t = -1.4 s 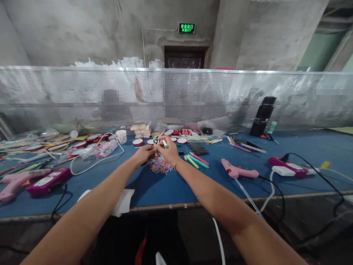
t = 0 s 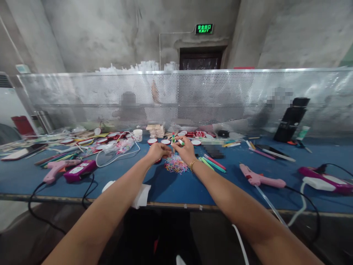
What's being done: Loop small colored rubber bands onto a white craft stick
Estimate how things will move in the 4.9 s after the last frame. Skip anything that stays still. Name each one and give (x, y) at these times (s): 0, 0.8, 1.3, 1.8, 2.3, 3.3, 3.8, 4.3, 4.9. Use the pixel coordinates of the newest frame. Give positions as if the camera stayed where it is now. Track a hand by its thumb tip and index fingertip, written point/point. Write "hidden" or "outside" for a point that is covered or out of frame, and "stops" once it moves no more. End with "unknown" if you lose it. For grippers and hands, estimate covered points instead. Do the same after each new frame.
left hand: (175, 153)/(171, 152) (170, 147)/(167, 148) (169, 143)/(165, 145) (162, 150)/(168, 145) (166, 146)/(163, 142) (175, 148)/(170, 151) stops
right hand: (173, 145)/(176, 139) (175, 142)/(177, 138) (175, 142)/(178, 138) (175, 142)/(177, 138) (175, 142)/(177, 138) (181, 137)/(180, 137) (177, 140)/(177, 141) stops

